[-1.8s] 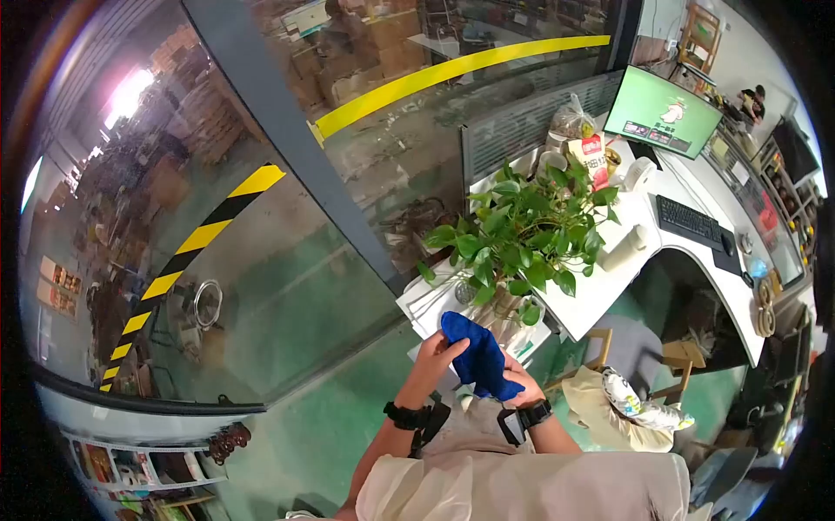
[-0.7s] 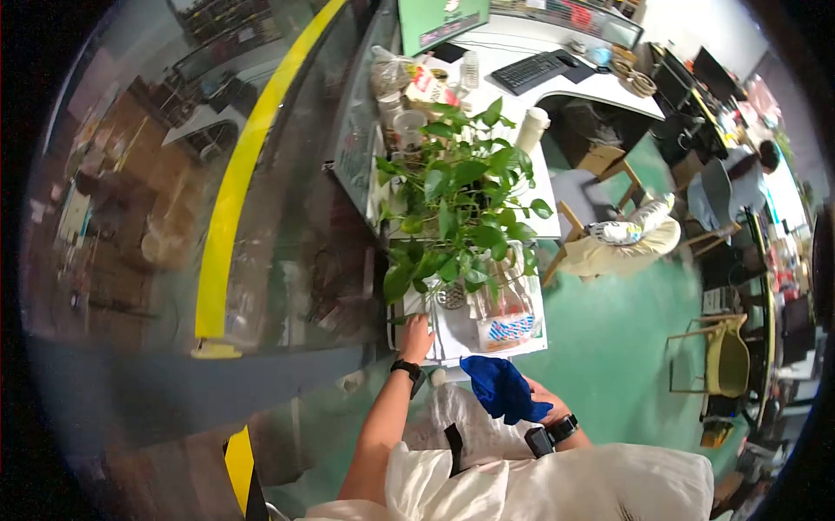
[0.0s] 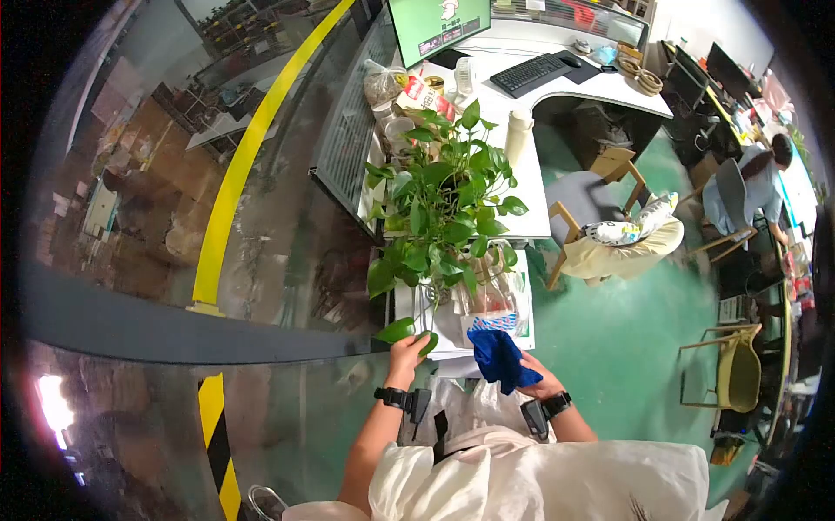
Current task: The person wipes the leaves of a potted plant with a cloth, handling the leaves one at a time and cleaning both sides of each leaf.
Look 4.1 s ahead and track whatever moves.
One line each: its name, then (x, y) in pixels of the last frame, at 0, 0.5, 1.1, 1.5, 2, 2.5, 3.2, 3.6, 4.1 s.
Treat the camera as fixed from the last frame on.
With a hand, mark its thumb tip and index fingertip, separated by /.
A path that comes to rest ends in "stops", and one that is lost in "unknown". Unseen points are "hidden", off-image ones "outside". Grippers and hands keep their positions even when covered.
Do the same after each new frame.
blue cloth: (500, 358) (487, 355) (464, 337) (463, 337) (467, 346) (468, 343) (463, 346) (478, 340) (494, 329)
small green leaf: (428, 343) (453, 343) (446, 343) hidden hidden hidden (450, 335) (462, 327) (460, 327)
left hand: (428, 336)/(429, 336) (450, 344)/(451, 344) (457, 346)/(461, 344) (431, 336)/(434, 338) (455, 321)/(456, 321) (451, 312)/(451, 315) (454, 319)/(453, 316) (452, 312)/(450, 312) (447, 313)/(447, 315)
right hand: (518, 363)/(498, 345) (497, 346)/(483, 340) (462, 335)/(457, 329) (459, 329)/(455, 329) (461, 343)/(458, 336) (463, 340)/(458, 333) (458, 343)/(455, 335) (473, 336)/(470, 330) (496, 327)/(492, 319)

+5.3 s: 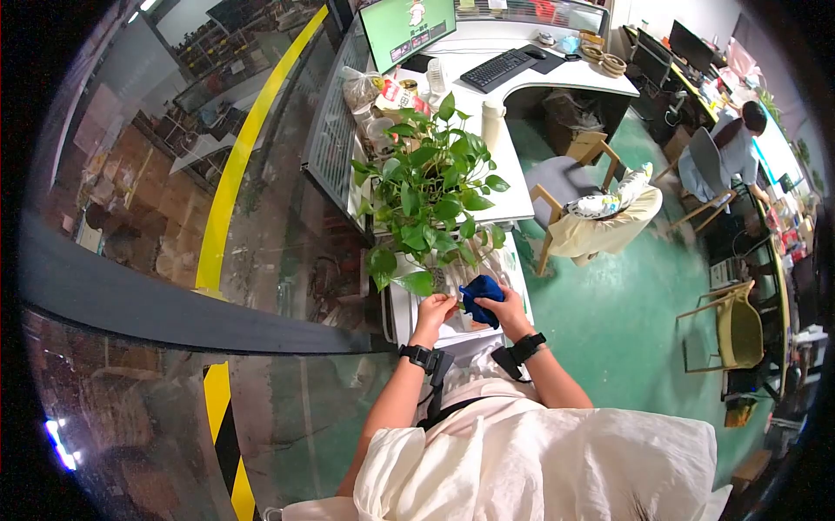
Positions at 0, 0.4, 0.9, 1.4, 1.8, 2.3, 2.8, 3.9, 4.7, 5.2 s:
blue cloth: (483, 298) (488, 299) (490, 302) (487, 308) (498, 314) (492, 345) (467, 343) (446, 312) (453, 318) (451, 322)
broad green leaf: (416, 283) (440, 291) (463, 299) (480, 310) (497, 280) (517, 267) (511, 269) (375, 240) (422, 268) (412, 305)
left hand: (455, 297)/(454, 297) (446, 302)/(441, 300) (430, 293)/(427, 287) (433, 327)/(433, 328) (437, 322)/(439, 319) (443, 323)/(446, 323) (438, 326)/(442, 327) (439, 324)/(437, 328) (458, 334)/(446, 337) (426, 319)/(428, 326)
right hand: (478, 301)/(479, 290) (484, 301)/(485, 291) (486, 304)/(488, 295) (482, 309)/(484, 300) (510, 307)/(497, 306) (511, 339)/(490, 337) (477, 332)/(461, 335) (455, 311)/(446, 310) stops

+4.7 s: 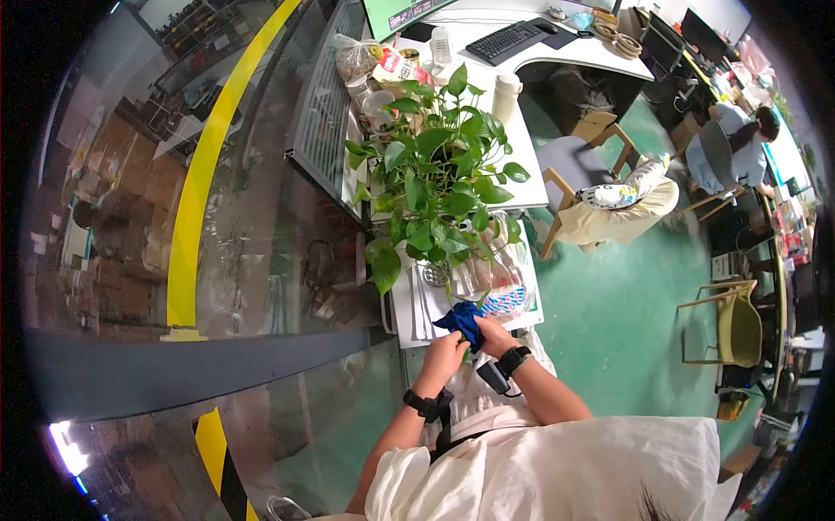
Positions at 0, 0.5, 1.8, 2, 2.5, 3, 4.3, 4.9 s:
blue cloth: (463, 323) (461, 328) (463, 333) (464, 334) (462, 332) (461, 335) (464, 332) (505, 335)
broad green leaf: (463, 341) (456, 390) (449, 409) (448, 403) (436, 403) (425, 419) (418, 368) (413, 359)
left hand: (470, 343)/(457, 346) (434, 326)/(436, 332) (458, 311)/(460, 310) (456, 314)/(458, 315) (453, 316)/(454, 319) (454, 327)/(450, 320) (446, 298)/(442, 300) (441, 297)/(441, 299)
right hand: (467, 315)/(460, 313) (464, 321)/(456, 316) (462, 331)/(456, 325) (462, 332)/(455, 324) (462, 330)/(456, 320) (457, 337)/(452, 324) (461, 333)/(456, 322) (507, 337)/(498, 324)

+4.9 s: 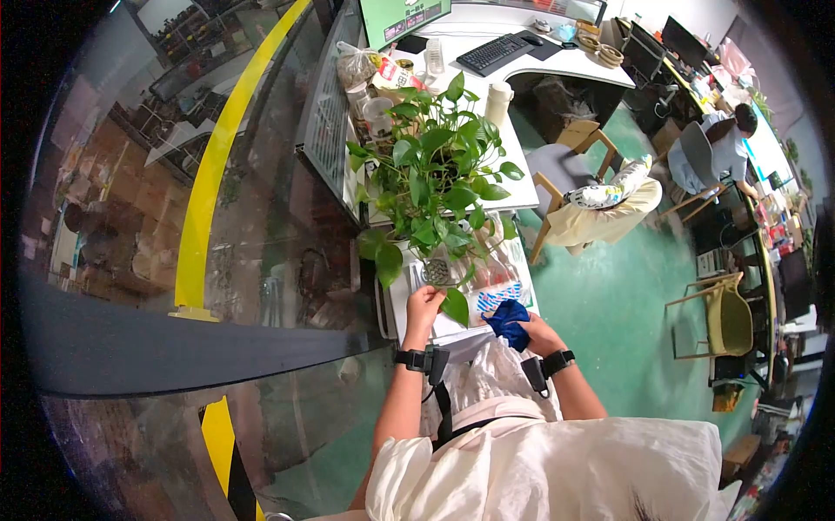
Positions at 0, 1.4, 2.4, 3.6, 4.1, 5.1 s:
blue cloth: (509, 323) (492, 329) (492, 322) (461, 317) (461, 303) (456, 299)
broad green leaf: (455, 306) (466, 325) (466, 325) (466, 325) (466, 325) hidden
small green leaf: hidden hidden (421, 299) (434, 290) (443, 295) hidden
left hand: (444, 291)/(444, 293) (439, 275)/(433, 271) (425, 293)/(424, 293) (432, 294)/(434, 297) (441, 296)/(441, 298) (452, 317)/(450, 314)
right hand: (512, 324)/(501, 313) (493, 333)/(485, 320) (491, 326)/(488, 315) (463, 313)/(456, 307) (461, 312)/(455, 302) (454, 292)/(449, 292)

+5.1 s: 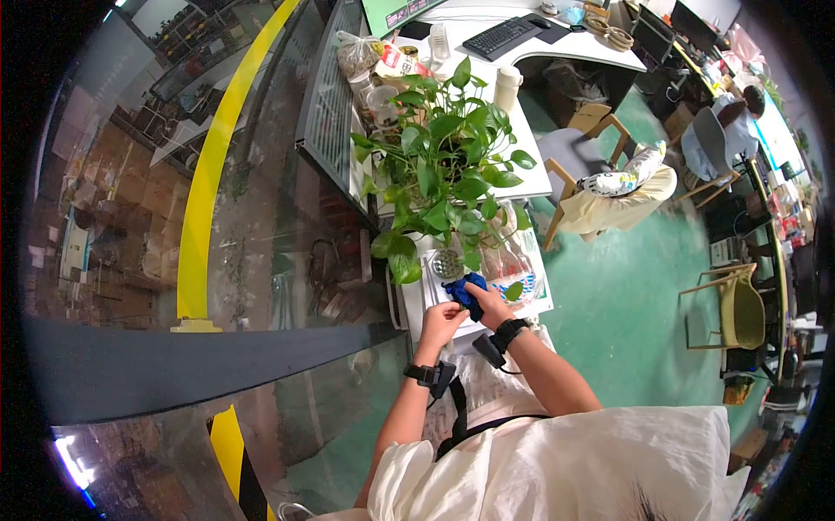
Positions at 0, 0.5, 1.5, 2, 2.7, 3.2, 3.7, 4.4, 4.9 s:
blue cloth: (467, 293) (470, 293) (478, 303) (484, 301) (491, 298) (488, 302) (483, 296) (471, 298) (476, 291)
left hand: (463, 312)/(462, 308) (451, 278)/(454, 279) (447, 268)/(450, 267) (442, 271)/(446, 267) (472, 275)/(456, 269) (460, 258)/(453, 259) (450, 276)/(443, 273) (455, 294)/(456, 285) (459, 301)/(461, 294)
right hand: (465, 286)/(461, 285) (464, 288)/(462, 287) (470, 307)/(470, 300) (481, 304)/(478, 296) (495, 293)/(486, 288) (499, 296)/(485, 288) (499, 286)/(481, 282) (481, 284)/(465, 287) (476, 296)/(471, 288)

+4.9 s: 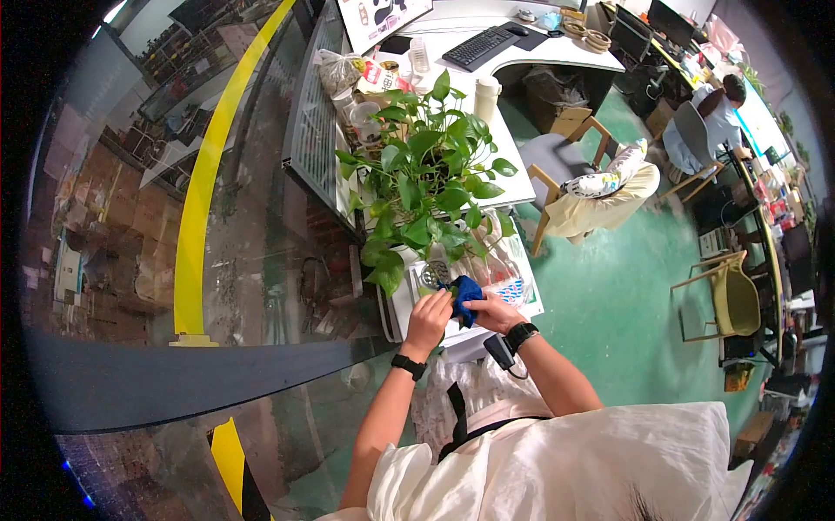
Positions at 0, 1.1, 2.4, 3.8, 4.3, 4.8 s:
blue cloth: (465, 298) (463, 298) (466, 307) (461, 286) (471, 287) (481, 304)
left hand: (448, 309)/(450, 303) (461, 318)/(449, 303) (412, 283)/(403, 278) (457, 296)/(459, 291) (447, 289)/(452, 289) (466, 290)/(462, 290)
right hand: (465, 304)/(460, 296) (462, 305)/(457, 297) (476, 324)/(467, 310) (476, 302)/(464, 280) (491, 310)/(475, 285) (500, 323)/(481, 305)

